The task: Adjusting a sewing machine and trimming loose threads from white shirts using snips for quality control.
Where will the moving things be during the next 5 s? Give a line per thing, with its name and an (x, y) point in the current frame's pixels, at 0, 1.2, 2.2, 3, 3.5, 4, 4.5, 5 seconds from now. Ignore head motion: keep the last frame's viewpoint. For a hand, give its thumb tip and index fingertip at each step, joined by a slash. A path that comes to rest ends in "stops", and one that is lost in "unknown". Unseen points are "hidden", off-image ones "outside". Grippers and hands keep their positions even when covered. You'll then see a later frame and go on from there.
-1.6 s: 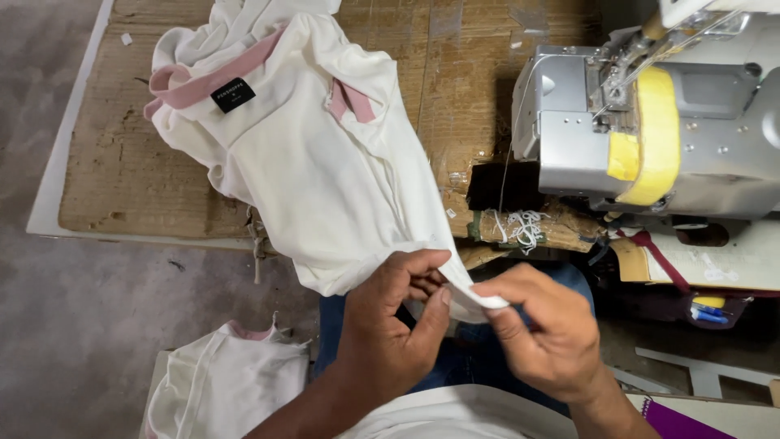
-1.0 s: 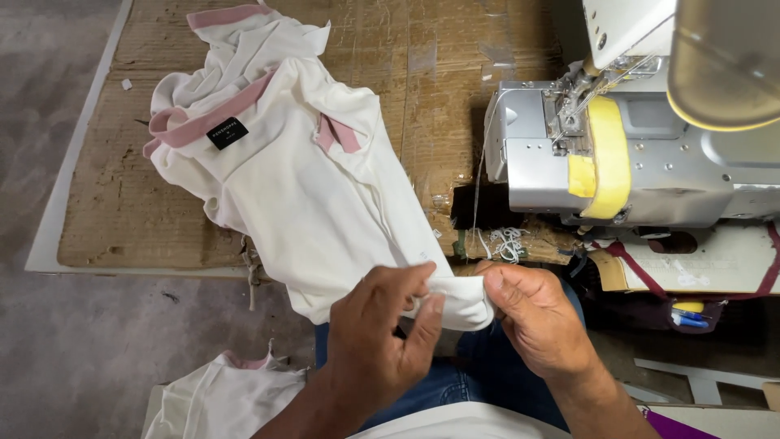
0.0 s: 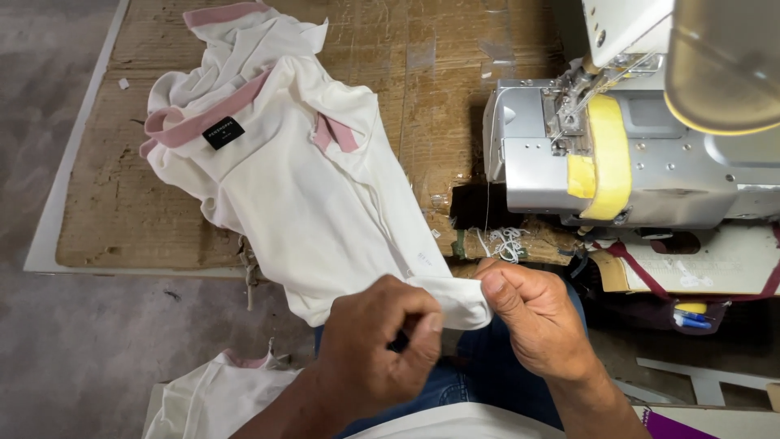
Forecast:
left hand: (434, 318)/(433, 315) (321, 292)/(326, 307) (464, 304)/(463, 308) (457, 308)/(444, 253) (458, 316)/(459, 270) (462, 329)/(464, 280) stops
right hand: (489, 280)/(485, 314) (538, 258)/(510, 279) (505, 276)/(492, 306) (459, 338)/(463, 331) (467, 316)/(472, 305) (510, 314)/(511, 322) (466, 327)/(476, 312) (487, 322)/(493, 321)

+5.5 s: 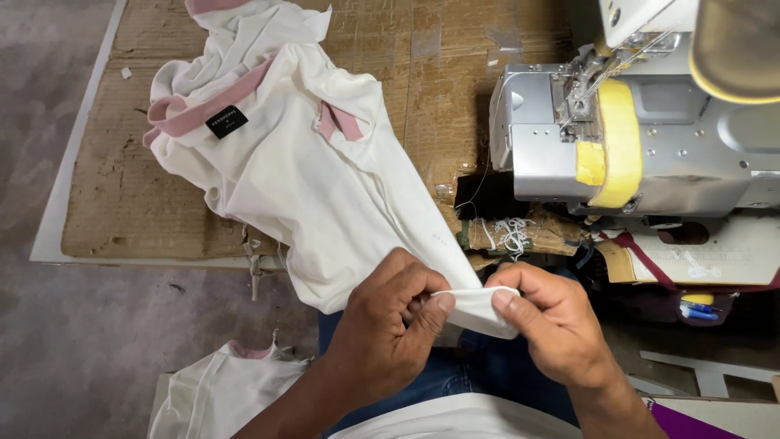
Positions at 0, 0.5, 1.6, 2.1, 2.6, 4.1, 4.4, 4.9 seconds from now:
white shirt with pink collar and black label: (314, 189) (314, 189) (316, 187) (325, 188) (321, 154) (301, 188) stops
left hand: (449, 296)/(447, 307) (434, 294)/(434, 306) (472, 317)/(479, 315) (479, 291)/(484, 310) (309, 194)/(312, 180) (463, 271)/(479, 274) (476, 282)/(485, 284) (479, 283)/(491, 282)
right hand: (499, 296)/(486, 306) (502, 285)/(492, 305) (512, 285)/(506, 308) (505, 282)/(502, 272) (611, 317)/(609, 296) (752, 249)/(721, 213) (525, 295)/(550, 256) (516, 290)/(539, 257)

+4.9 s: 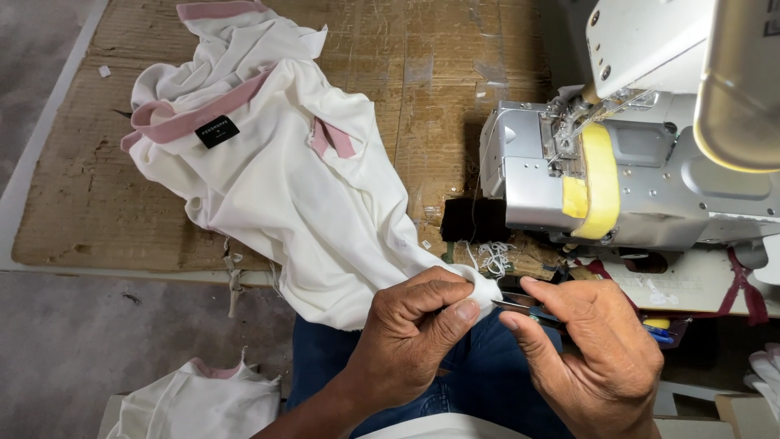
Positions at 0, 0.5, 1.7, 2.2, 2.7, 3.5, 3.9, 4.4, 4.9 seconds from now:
thread snips with teal handle: (534, 310) (529, 309) (508, 310) (509, 319) (507, 312) (544, 344) (525, 343) (485, 404) (510, 378)
left hand: (475, 306)/(484, 305) (470, 306)/(478, 309) (457, 302)/(470, 310) (447, 291)/(452, 316) (452, 298)/(464, 312) (459, 305)/(466, 315) (411, 320)/(425, 316) (459, 325)/(441, 253) (463, 330)/(461, 268)
right hand: (508, 313)/(530, 283) (502, 312)/(519, 281) (484, 315)/(499, 294) (485, 322)/(501, 308) (482, 318)/(500, 300) (525, 371)/(525, 309) (466, 343)/(471, 333) (468, 356)/(465, 337) (477, 330)/(484, 320)

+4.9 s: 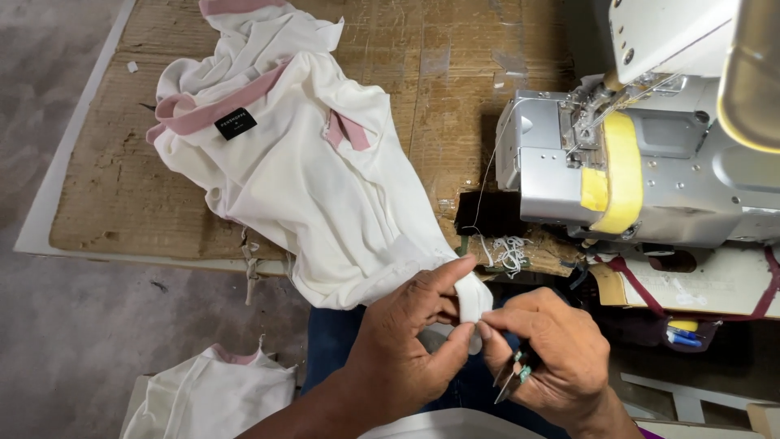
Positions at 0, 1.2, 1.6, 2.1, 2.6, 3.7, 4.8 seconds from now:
thread snips with teal handle: (517, 373) (629, 338) (515, 393) (527, 431) (517, 419) (484, 382) (549, 316)
left hand: (470, 323)/(468, 260) (382, 333)/(399, 306) (430, 339)/(436, 303) (409, 317)/(408, 299) (455, 342)/(435, 282) (443, 324)/(444, 289) (483, 325)/(476, 333)
right hand: (483, 323)/(491, 313) (590, 309)/(574, 311) (455, 384)/(494, 328) (485, 374)/(493, 357) (459, 368)/(480, 351) (448, 353)/(475, 311) (507, 314)/(500, 334)

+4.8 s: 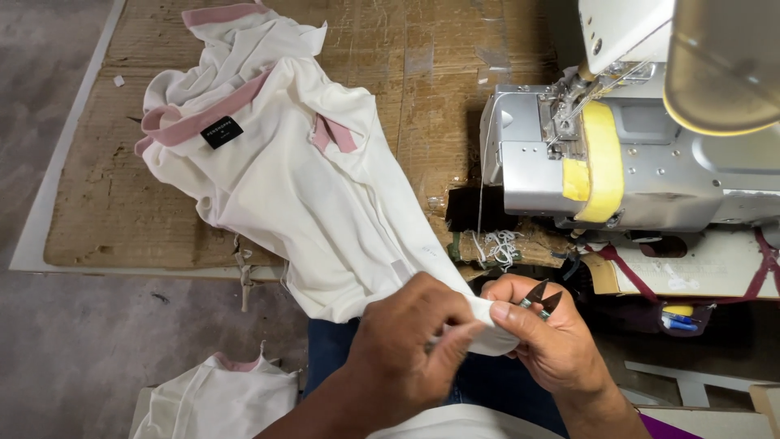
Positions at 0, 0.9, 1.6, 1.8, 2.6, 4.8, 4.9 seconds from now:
thread snips with teal handle: (537, 305) (551, 302) (548, 309) (555, 303) (583, 311) hidden hidden
left hand: (470, 316)/(464, 325) (261, 272)/(262, 284) (481, 314)/(488, 310) (437, 325)/(438, 323) (206, 302)/(199, 305) (407, 337)/(382, 345) (423, 340)/(398, 347)
right hand: (496, 305)/(491, 325) (512, 297)/(500, 308) (506, 306)/(491, 314) (513, 300)/(498, 311) (533, 307)/(519, 310) unknown

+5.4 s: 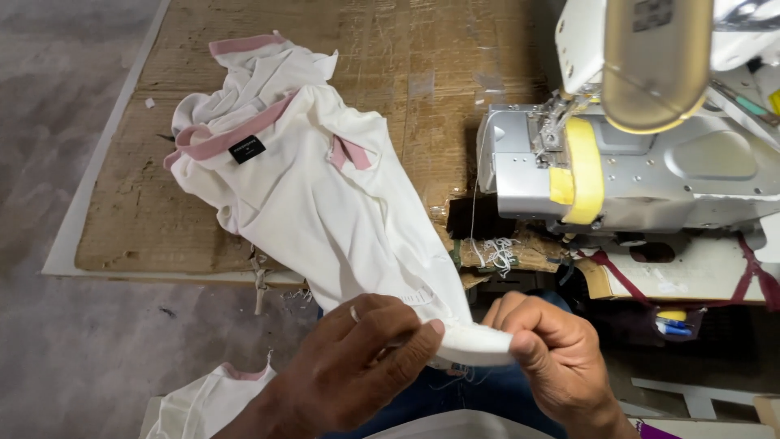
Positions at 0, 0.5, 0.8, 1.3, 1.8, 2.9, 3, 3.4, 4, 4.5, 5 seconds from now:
white shirt with pink collar and black label: (331, 213) (338, 218) (343, 201) (363, 186) (351, 161) (382, 206) (382, 208) (389, 208) (395, 220) (395, 213) (374, 208)
left hand: (428, 348)/(436, 327) (427, 287)/(430, 283) (506, 234)/(507, 234) (526, 134)/(513, 137) (518, 112)/(503, 105) (523, 83)/(511, 80) (524, 85)/(512, 82) (531, 86)/(524, 83) (526, 81)/(525, 78) (524, 68)/(528, 67) (409, 280)/(400, 269)
right hand: (517, 340)/(504, 356) (540, 338)/(528, 309) (543, 336)/(532, 326) (564, 246)/(541, 250) (552, 233)/(538, 237) (553, 237)/(530, 243) (558, 236)/(533, 241) (559, 233)/(533, 233) (528, 244)/(526, 228) (532, 246)/(531, 229) (556, 265)/(541, 248)

